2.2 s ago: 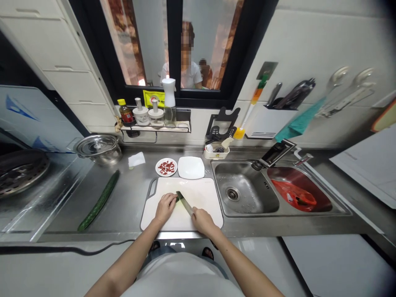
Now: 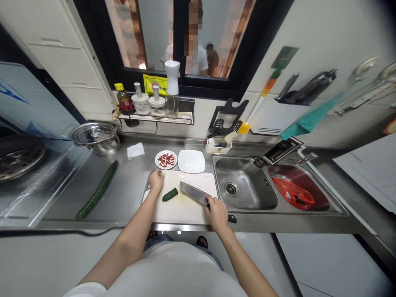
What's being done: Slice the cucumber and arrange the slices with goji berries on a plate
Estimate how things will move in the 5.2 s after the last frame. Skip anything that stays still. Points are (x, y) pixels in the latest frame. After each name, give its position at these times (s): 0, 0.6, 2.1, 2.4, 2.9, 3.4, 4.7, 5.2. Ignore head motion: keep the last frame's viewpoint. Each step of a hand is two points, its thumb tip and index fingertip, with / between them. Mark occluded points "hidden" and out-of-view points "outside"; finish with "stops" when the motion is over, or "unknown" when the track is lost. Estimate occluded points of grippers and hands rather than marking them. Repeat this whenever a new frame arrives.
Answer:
cleaver with black handle: (197, 195) (196, 194) (181, 191) (181, 191) (182, 194) (183, 197) (182, 197) (179, 194)
left hand: (162, 174)/(162, 172) (155, 176)/(158, 173) (174, 194)/(177, 190) stops
right hand: (208, 207)/(207, 197) (207, 204)/(206, 199) (189, 201)/(188, 202) (188, 201)/(187, 202) (190, 205)/(188, 204) (192, 208)/(190, 207) (191, 207)/(188, 206) (187, 203)/(185, 202)

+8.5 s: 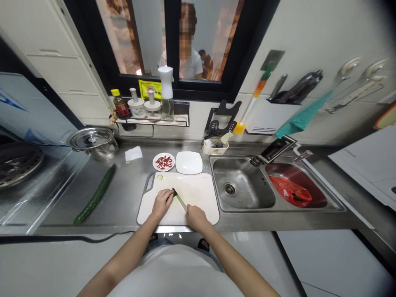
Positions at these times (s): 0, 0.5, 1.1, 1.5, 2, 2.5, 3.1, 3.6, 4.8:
cleaver with black handle: (181, 202) (184, 199) (189, 199) (189, 196) (192, 194) (191, 193) (191, 194) (186, 192) (179, 194)
thin cucumber slice: hidden (180, 193) (180, 188) (173, 183) (162, 177) stops
left hand: (172, 195)/(174, 192) (172, 195)/(173, 190) (179, 190)/(179, 184) (171, 182)/(170, 182) (159, 179)/(159, 177) (159, 179)/(160, 178) (160, 181)/(161, 180) (172, 194)/(172, 192) (173, 195)/(175, 192)
right hand: (191, 212)/(188, 211) (192, 209)/(191, 208) (195, 208)/(193, 199) (199, 209)/(198, 201) (201, 207)/(200, 202) (199, 206)/(199, 200) (199, 205)/(198, 202) (192, 202)/(193, 204) (186, 204)/(185, 205)

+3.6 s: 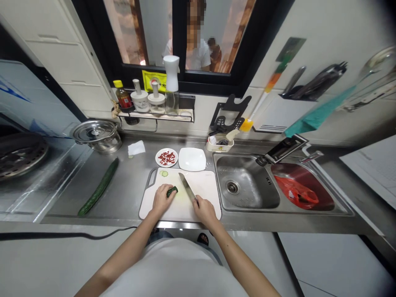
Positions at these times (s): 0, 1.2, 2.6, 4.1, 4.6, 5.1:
cleaver with black handle: (189, 189) (181, 191) (183, 196) (181, 194) (179, 191) (179, 192)
right hand: (195, 200)/(195, 202) (188, 201)/(187, 202) (191, 206)/(189, 206) (189, 205)/(187, 205) (187, 203)/(185, 202) (187, 203)/(185, 202)

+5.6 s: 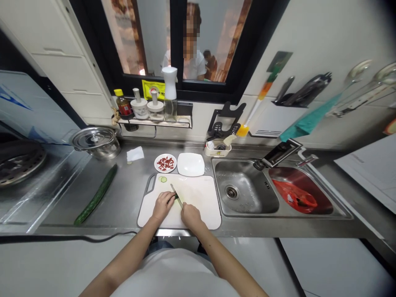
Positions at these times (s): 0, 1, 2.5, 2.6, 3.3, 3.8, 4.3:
cleaver with black handle: (178, 198) (179, 200) (181, 203) (182, 204) (181, 203) (178, 196) (183, 205)
right hand: (186, 209)/(184, 208) (188, 212)/(185, 211) (190, 215)/(187, 214) (190, 217)/(188, 215) (189, 215)/(187, 213) (186, 207)/(184, 205) (191, 216)/(189, 216)

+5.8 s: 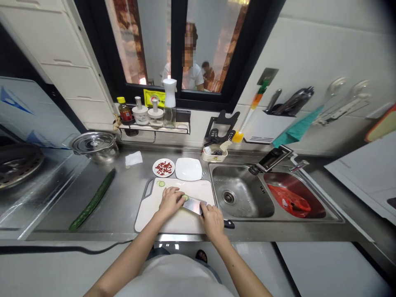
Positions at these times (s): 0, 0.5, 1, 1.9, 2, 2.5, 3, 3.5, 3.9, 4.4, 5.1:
cleaver with black handle: (194, 205) (197, 203) (198, 203) (197, 203) (196, 201) (192, 198) (186, 197) (179, 199) (178, 200) stops
thin cucumber slice: (185, 197) (173, 189) (163, 184) stops
left hand: (186, 197)/(185, 195) (171, 188)/(170, 189) (161, 186)/(161, 183) (162, 185)/(162, 182) (160, 185)/(161, 182) (161, 193)/(161, 192) (171, 202)/(172, 198) stops
right hand: (204, 214)/(201, 204) (208, 216)/(208, 207) (209, 216)/(209, 208) (206, 214)/(205, 210) (205, 212)/(204, 210) (200, 208)/(199, 206) (192, 208)/(191, 210) (187, 209)/(186, 208) (186, 209)/(184, 209) stops

